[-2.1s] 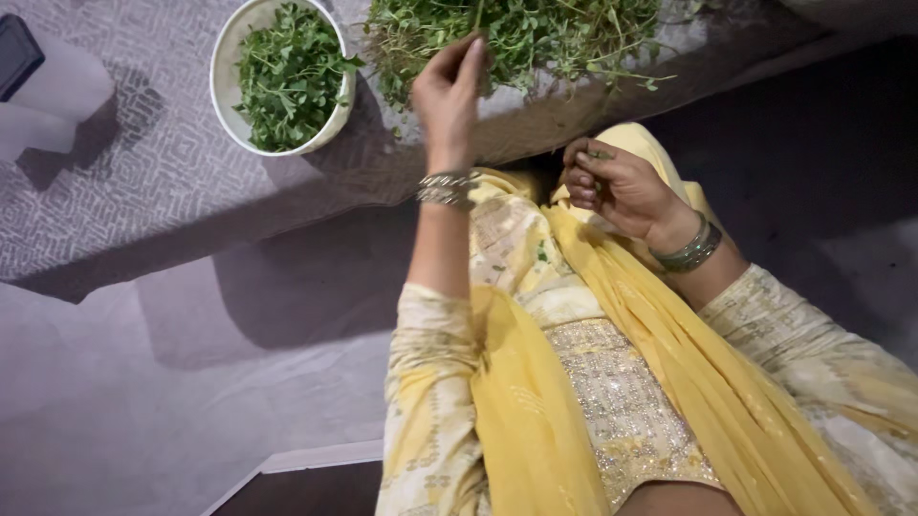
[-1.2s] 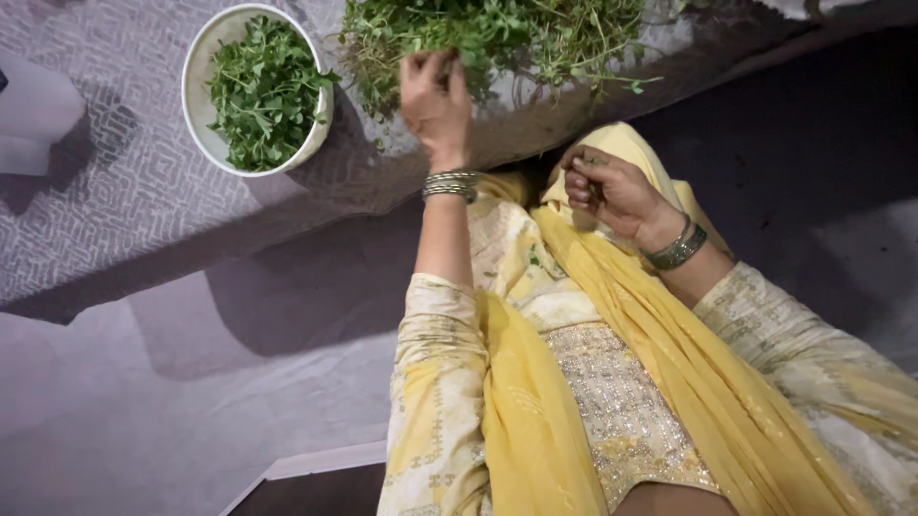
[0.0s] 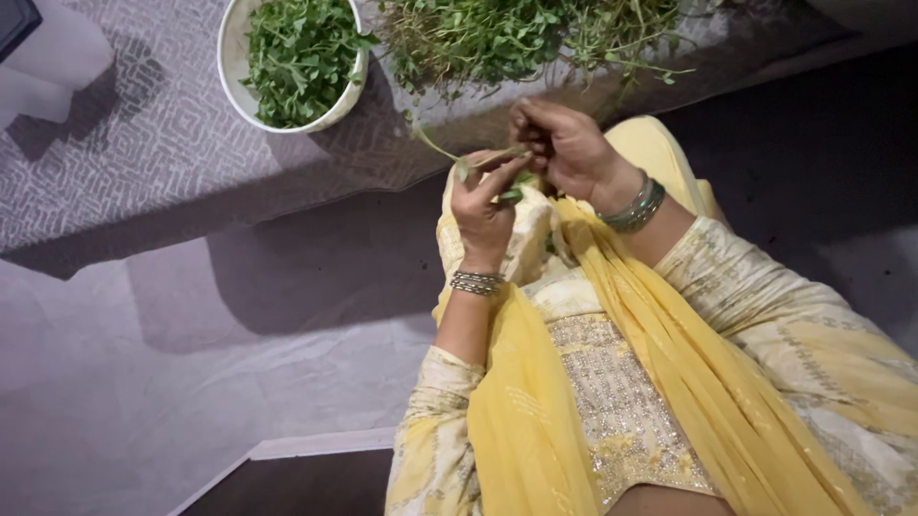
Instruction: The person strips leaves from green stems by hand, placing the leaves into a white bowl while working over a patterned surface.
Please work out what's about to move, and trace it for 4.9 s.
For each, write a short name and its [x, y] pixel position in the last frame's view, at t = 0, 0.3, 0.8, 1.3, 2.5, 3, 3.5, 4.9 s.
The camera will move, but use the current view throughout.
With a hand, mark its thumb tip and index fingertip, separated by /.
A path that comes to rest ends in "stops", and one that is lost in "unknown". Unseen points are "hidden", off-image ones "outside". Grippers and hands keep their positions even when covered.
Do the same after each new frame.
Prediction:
thin green leafy sprig: [480, 166] [501, 155] [542, 158] [581, 130] [572, 130] [527, 151] [518, 150] hidden
left hand: [512, 175]/[521, 152] [518, 181]/[524, 170] [494, 196]/[493, 175] [447, 198]/[449, 188] [462, 195]/[457, 203] [505, 149]/[510, 134] [485, 147]/[489, 134] [453, 59]/[461, 33]
right hand: [530, 101]/[524, 124] [518, 156]/[512, 154] [565, 143]/[559, 154] [590, 121]/[589, 138] [577, 121]/[578, 141] [551, 159]/[544, 167] [558, 160]/[550, 173] [577, 109]/[565, 120]

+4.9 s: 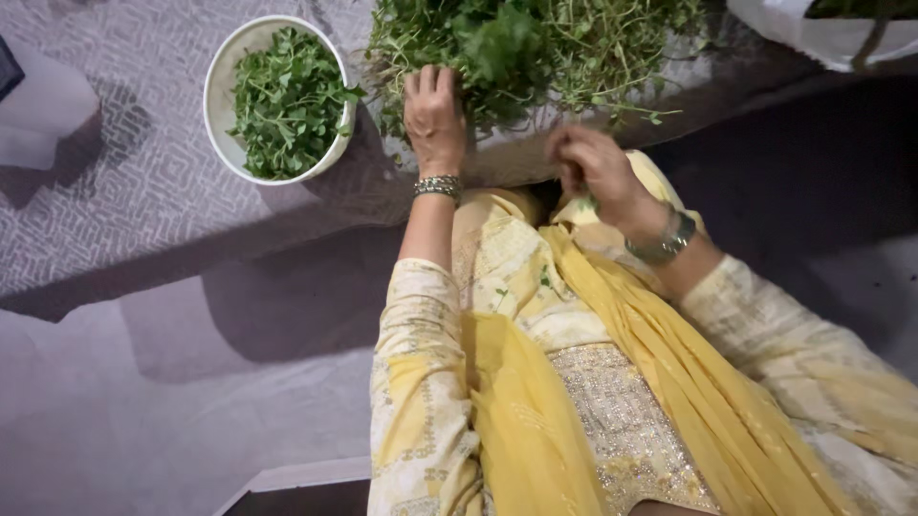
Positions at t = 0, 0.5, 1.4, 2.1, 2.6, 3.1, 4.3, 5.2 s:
bunch of leafy green stems: hidden hidden [494, 58] [517, 86] [543, 117] [547, 191] [522, 230] [523, 228]
left hand: [441, 98]/[448, 74] [450, 125]/[461, 102] [486, 134]/[469, 103] [479, 130]/[466, 98] [482, 114]/[489, 87] [494, 153]/[501, 147] [498, 179]/[512, 171] [480, 179]/[485, 165]
right hand: [563, 148]/[552, 158] [514, 92]/[513, 82] [509, 48]/[505, 60] unknown

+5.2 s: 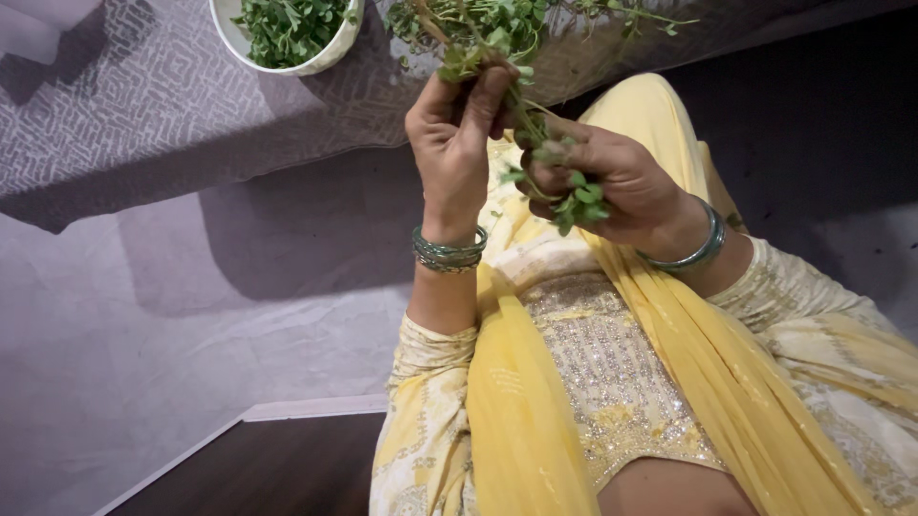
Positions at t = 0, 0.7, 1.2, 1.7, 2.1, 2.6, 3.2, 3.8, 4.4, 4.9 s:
bunch of leafy green stems: [538, 140] [550, 136] [609, 180] [634, 171] [643, 167] [648, 156] [644, 112] [604, 94] [676, 93] [746, 78]
thin green leafy sprig: hidden hidden hidden hidden hidden hidden [454, 7] [578, 102] [647, 74] [762, 37]
left hand: [495, 83]/[502, 71] [512, 104]/[517, 95] [295, 136]/[275, 118] outside [439, 14]/[424, 30] outside outside [560, 67]/[561, 60] [511, 92]/[517, 88] [587, 101]/[585, 99]
right hand: [563, 138]/[506, 124] [569, 134]/[547, 152] [585, 147]/[600, 167] [611, 137]/[622, 157] [624, 138]/[633, 157] [631, 127]/[638, 148] [631, 74]/[626, 97] [579, 56]/[567, 67] [672, 15]/[677, 68] outside/[763, 32]

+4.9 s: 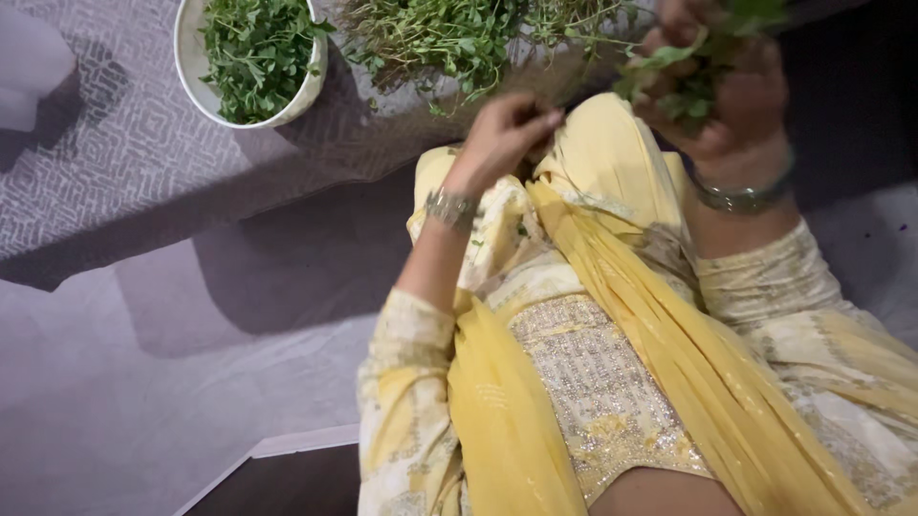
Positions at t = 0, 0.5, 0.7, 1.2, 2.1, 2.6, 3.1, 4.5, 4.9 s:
bunch of leafy green stems: [691, 86] [744, 142] [689, 148] [660, 145] [540, 171] [568, 161] [614, 148] [514, 143] [556, 146]
thin green leafy sprig: [703, 46] [799, 100] [726, 106] hidden hidden hidden hidden hidden hidden
thin green leafy sprig: hidden hidden hidden [413, 51] [487, 120] [470, 124] hidden hidden hidden
small green leafy sprig: hidden hidden hidden hidden hidden hidden hidden [483, 103] [481, 133]
left hand: [549, 111]/[547, 109] outside [397, 43]/[385, 38] [413, 57]/[404, 50] [505, 132]/[497, 117] [510, 146]/[500, 131] unknown
right hand: [723, 4]/[703, 41] [810, 47]/[790, 115] [737, 55]/[726, 106] [649, 101]/[674, 117] [527, 140]/[505, 146] [552, 134]/[550, 146] [603, 114]/[608, 139] [500, 107]/[482, 109] [538, 106]/[522, 124]

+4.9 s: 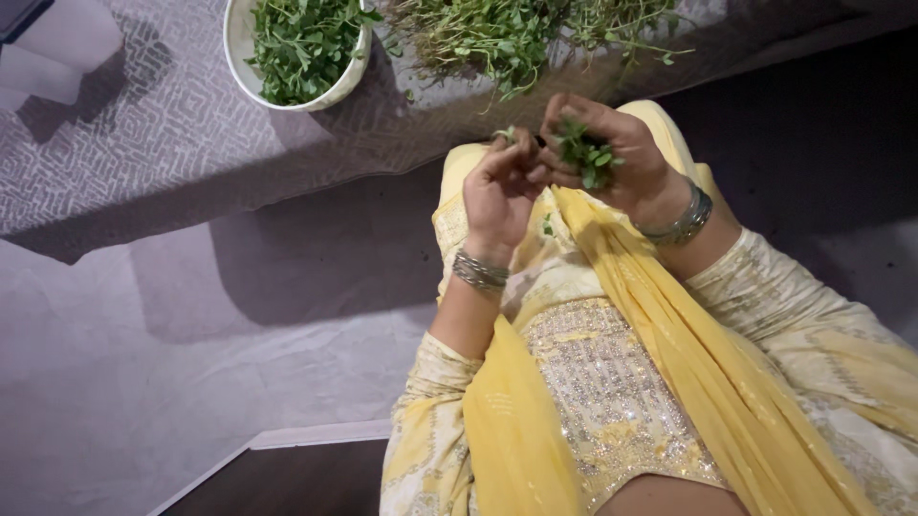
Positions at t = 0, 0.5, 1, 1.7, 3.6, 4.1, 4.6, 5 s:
bunch of leafy green stems: [585, 155] [548, 177] hidden hidden hidden hidden hidden hidden
bunch of leafy green stems: hidden hidden hidden hidden hidden [596, 15] [543, 110] [542, 147]
left hand: [507, 148]/[516, 149] [526, 157]/[536, 146] [512, 163]/[537, 140] [310, 44]/[269, 34] [525, 36]/outside [491, 32]/[494, 3] [541, 83]/[522, 57] [503, 96]/[512, 93]
right hand: [570, 115]/[552, 131] [551, 141]/[539, 109] [503, 169]/[489, 120] [568, 126]/[562, 97] unknown

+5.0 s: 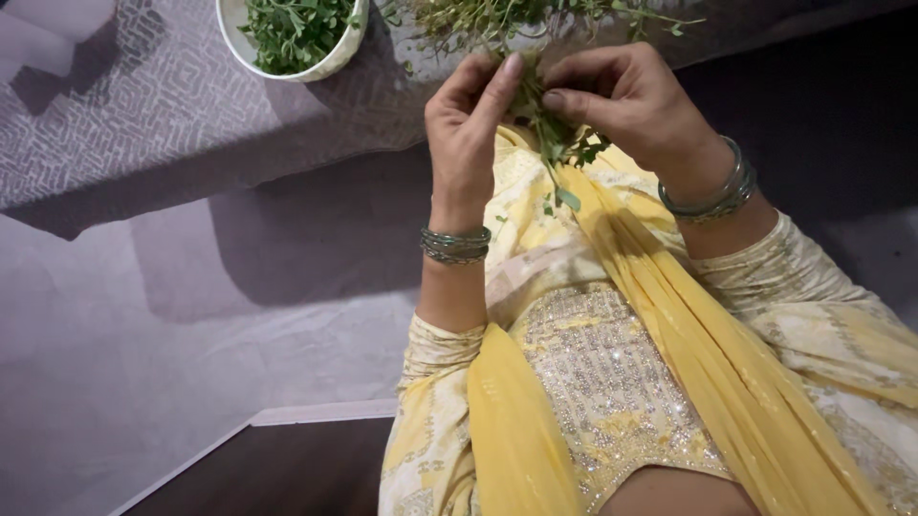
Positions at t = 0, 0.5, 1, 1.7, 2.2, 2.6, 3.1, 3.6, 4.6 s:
bunch of leafy green stems: [548, 126] [547, 129] [541, 134] [551, 134] [563, 132] [568, 136] [604, 129] [584, 139] [607, 175]
left hand: [509, 72]/[519, 68] [513, 84]/[521, 81] [485, 84]/[503, 74] [515, 86]/[523, 74] [529, 98]/[533, 87] [509, 94]/[520, 82] [459, 123]/[390, 85] [532, 94]/[545, 83] [528, 18]/[516, 9]
right hand: [556, 96]/[540, 81] [551, 79]/[553, 65] outside/[669, 12] [545, 111]/[521, 99] [562, 103]/[533, 112] [563, 109]/[551, 137] [594, 88]/[587, 124] [568, 98]/[570, 130] [589, 153]/[581, 158]

